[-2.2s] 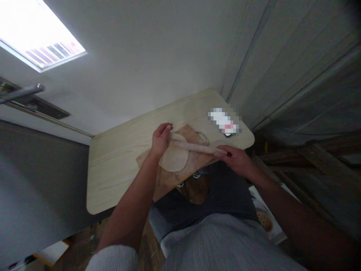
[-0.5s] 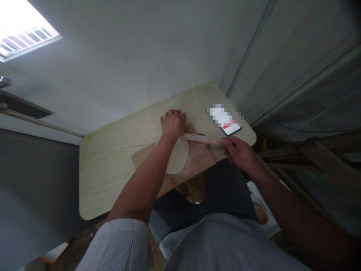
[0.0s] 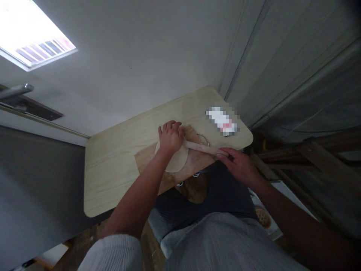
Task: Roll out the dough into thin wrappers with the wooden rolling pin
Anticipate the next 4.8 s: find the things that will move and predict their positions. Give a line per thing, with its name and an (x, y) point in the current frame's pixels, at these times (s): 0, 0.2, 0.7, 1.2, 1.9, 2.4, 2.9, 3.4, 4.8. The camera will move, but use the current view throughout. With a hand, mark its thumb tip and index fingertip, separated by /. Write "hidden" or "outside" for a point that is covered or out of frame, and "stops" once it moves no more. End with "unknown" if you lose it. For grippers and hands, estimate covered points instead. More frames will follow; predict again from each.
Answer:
wooden rolling pin: (199, 148) (198, 152) (201, 146) (202, 141) (197, 156) (193, 167) (190, 168) (194, 159) (193, 153)
left hand: (182, 128)/(181, 125) (181, 135)/(180, 129) (186, 125)/(185, 120) (188, 117)/(186, 116) (179, 146)/(177, 135) (174, 167)/(171, 159) (169, 144)/(167, 139) (174, 132)/(170, 126) (173, 129)/(170, 124)
right hand: (218, 155)/(217, 152) (217, 161)/(216, 157) (222, 151)/(220, 151) (224, 144)/(222, 145) (217, 164)/(216, 156) (215, 176)/(211, 167) (211, 176)/(207, 168) (213, 159)/(213, 155) (211, 150)/(213, 149)

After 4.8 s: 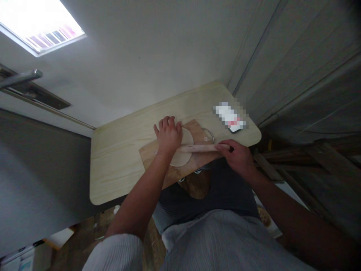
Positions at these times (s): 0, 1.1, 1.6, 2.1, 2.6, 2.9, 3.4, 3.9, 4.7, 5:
wooden rolling pin: (199, 148) (196, 153) (197, 149) (198, 141) (198, 148) (198, 155) (197, 156) (198, 149) (197, 160) (197, 165)
left hand: (180, 123)/(176, 118) (175, 131)/(172, 126) (178, 127)/(175, 122) (178, 118)/(175, 115) (178, 127)/(176, 124) (178, 137)/(174, 127) (177, 141)/(174, 131) (179, 131)/(174, 121) (177, 150)/(172, 137) (176, 159)/(170, 146)
right hand: (217, 146)/(219, 146) (213, 161)/(212, 152) (216, 154)/(218, 150) (216, 139)/(218, 139) (217, 151)/(218, 146) (217, 162)/(217, 154) (219, 161)/(217, 153) (218, 146)/(218, 147) (218, 166)/(216, 158) (216, 170)/(215, 161)

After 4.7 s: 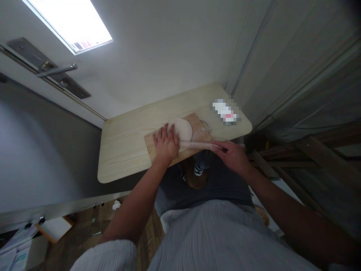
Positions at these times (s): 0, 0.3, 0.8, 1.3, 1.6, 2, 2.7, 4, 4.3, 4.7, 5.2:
wooden rolling pin: (194, 145) (194, 150) (194, 151) (194, 140) (196, 141) (205, 127) (198, 122) (195, 146) (199, 150) (200, 147) (199, 143)
flat round dough: (179, 135) (179, 135) (179, 135) (179, 135) (179, 135) (178, 135) (177, 133) (181, 144) stops
left hand: (177, 136)/(174, 126) (175, 143)/(171, 133) (172, 145)/(169, 136) (168, 138)/(166, 134) (169, 138)/(170, 135) (189, 147)/(183, 137) (184, 141)/(184, 141) (167, 135)/(168, 131) (182, 129)/(182, 124) (184, 127)/(184, 123) (186, 120)/(185, 117)
right hand: (212, 149)/(211, 145) (211, 153)/(210, 148) (210, 153)/(208, 151) (212, 143)/(211, 145) (215, 145)/(214, 147) (219, 134)/(221, 140) (214, 127)/(216, 133) (214, 150)/(212, 152) (216, 153)/(214, 153) (217, 151)/(214, 151) (218, 141)/(216, 144)

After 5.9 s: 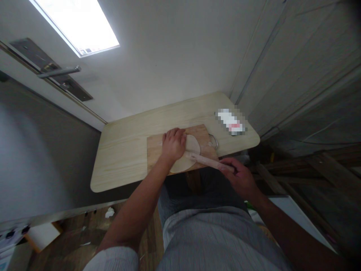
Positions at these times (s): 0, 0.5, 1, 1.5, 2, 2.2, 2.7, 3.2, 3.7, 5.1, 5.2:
wooden rolling pin: (204, 160) (203, 159) (201, 157) (202, 155) (203, 151) (203, 150) (203, 150) (202, 149) (206, 149) stops
left hand: (185, 135)/(185, 131) (186, 135)/(186, 132) (187, 133)/(187, 131) (188, 129)/(186, 128) (190, 123)/(188, 126) (190, 121)/(188, 124) (192, 120)/(190, 125) (201, 133)/(197, 127) (202, 128)/(195, 128) (201, 133)/(196, 128) (201, 132)/(195, 128)
right hand: (220, 167)/(220, 164) (216, 166)/(217, 162) (203, 162)/(200, 156) (202, 157)/(200, 152) (204, 150)/(203, 149) (206, 149)/(205, 148) (202, 151)/(205, 149) (213, 155)/(215, 150) (221, 153)/(226, 156) (217, 160)/(222, 159) (218, 160)/(222, 159)

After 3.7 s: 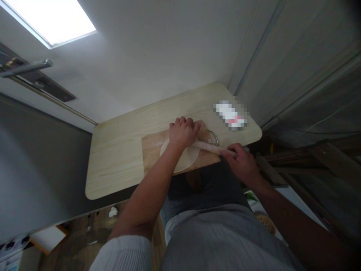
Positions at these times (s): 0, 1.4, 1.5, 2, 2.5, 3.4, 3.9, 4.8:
wooden rolling pin: (205, 147) (204, 149) (205, 149) (208, 144) (210, 141) (209, 140) (206, 145) (200, 159)
left hand: (200, 124)/(192, 125) (199, 130)/(193, 124) (199, 129)/(192, 125) (201, 120)/(193, 123) (204, 116)/(195, 120) (204, 112)/(195, 117) (196, 122)/(192, 120) (189, 160)/(175, 142)
right hand: (222, 151)/(227, 153) (218, 159)/(222, 157) (218, 159)/(223, 157) (223, 153)/(224, 151) (226, 145)/(225, 148) (226, 145)/(224, 147) (223, 155)/(221, 149) (217, 171)/(215, 163)

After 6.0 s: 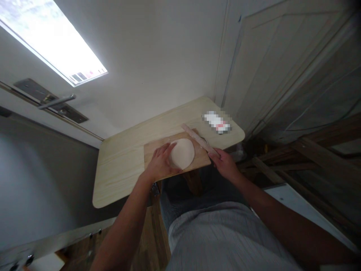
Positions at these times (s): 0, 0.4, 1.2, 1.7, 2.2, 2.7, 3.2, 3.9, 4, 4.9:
wooden rolling pin: (200, 141) (200, 141) (199, 162) (201, 159) (202, 156) (201, 157) (204, 157) (205, 154) stops
left hand: (179, 172)/(175, 144) (177, 173)/(182, 146) (183, 141)/(183, 140) (187, 141)/(184, 137) (187, 135)/(184, 134) (185, 138)/(184, 137) (191, 144)/(189, 136) (193, 139)/(191, 134) (193, 138)/(191, 133) (194, 136)/(191, 131)
right hand: (209, 153)/(208, 152) (210, 152)/(208, 150) (216, 169)/(211, 163) (214, 160)/(213, 160) (213, 153)/(215, 155) (214, 156)/(215, 158) (220, 159)/(220, 158) (222, 155)/(224, 161) (222, 154)/(224, 161) (222, 153)/(223, 155)

